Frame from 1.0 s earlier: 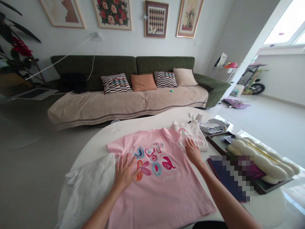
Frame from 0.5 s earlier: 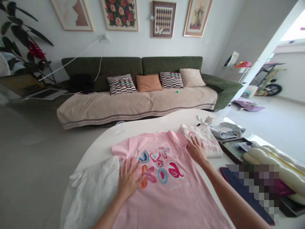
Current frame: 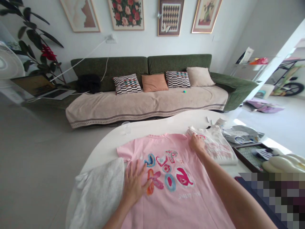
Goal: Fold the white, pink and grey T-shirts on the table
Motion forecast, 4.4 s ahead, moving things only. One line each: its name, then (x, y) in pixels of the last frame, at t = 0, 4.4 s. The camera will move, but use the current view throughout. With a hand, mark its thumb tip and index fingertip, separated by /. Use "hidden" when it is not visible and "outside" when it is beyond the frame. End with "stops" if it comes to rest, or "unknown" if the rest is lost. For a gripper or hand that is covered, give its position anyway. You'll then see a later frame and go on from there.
pink T-shirt: (171, 184) (179, 189)
left hand: (149, 181)/(146, 164) (181, 151)/(179, 146)
right hand: (190, 138)/(192, 137) (225, 228)/(222, 213)

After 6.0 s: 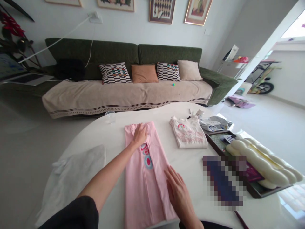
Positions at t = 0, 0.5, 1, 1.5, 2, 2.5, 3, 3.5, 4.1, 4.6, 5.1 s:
pink T-shirt: (147, 172) (145, 167) (146, 170) (141, 175) (141, 220) (146, 185) (146, 183) (145, 180) (144, 183) (145, 179) (141, 184)
left hand: (147, 134)/(148, 127) (157, 138)/(153, 127) (152, 154)/(151, 140) outside/(141, 210) outside (130, 160)/(131, 158) (138, 167)/(140, 155) (140, 171)/(137, 154) (130, 198)/(132, 177) (152, 171)/(153, 164) (138, 202)/(143, 197)
right hand: (169, 183)/(163, 170) (159, 204)/(159, 185) (166, 222)/(167, 193) (175, 221)/(163, 199) outside (162, 160)/(161, 161) (155, 165)/(156, 154) (153, 167)/(157, 155) (157, 198)/(162, 178) (158, 176)/(155, 171) (122, 208)/(122, 196)

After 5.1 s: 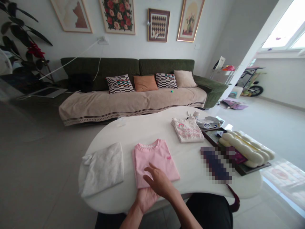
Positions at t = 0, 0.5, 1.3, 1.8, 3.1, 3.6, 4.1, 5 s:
pink T-shirt: (155, 163) (153, 165) (155, 166) (155, 171) (152, 171) (157, 177) (183, 141) (188, 129)
left hand: (154, 175)/(156, 174) (135, 158)/(135, 157) (139, 163)/(137, 162) (142, 193)/(138, 179) (139, 188)/(137, 175) (145, 177)/(144, 173) (171, 138)/(168, 131) (112, 172)/(111, 164)
right hand: (145, 175)/(143, 170) (169, 162)/(168, 155) (168, 154)/(168, 152) (174, 167)/(174, 161) (168, 165)/(170, 157) (173, 166)/(173, 169) (198, 138)/(195, 138) (170, 152)/(168, 146)

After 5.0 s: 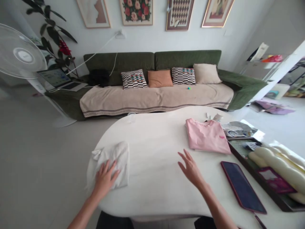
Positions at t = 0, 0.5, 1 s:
light grey T-shirt: (112, 165) (127, 197) (160, 185)
left hand: (117, 171)/(116, 163) (124, 181)/(124, 177) (140, 185)/(142, 178)
right hand: (181, 161)/(179, 153) (132, 190)/(132, 183) unknown

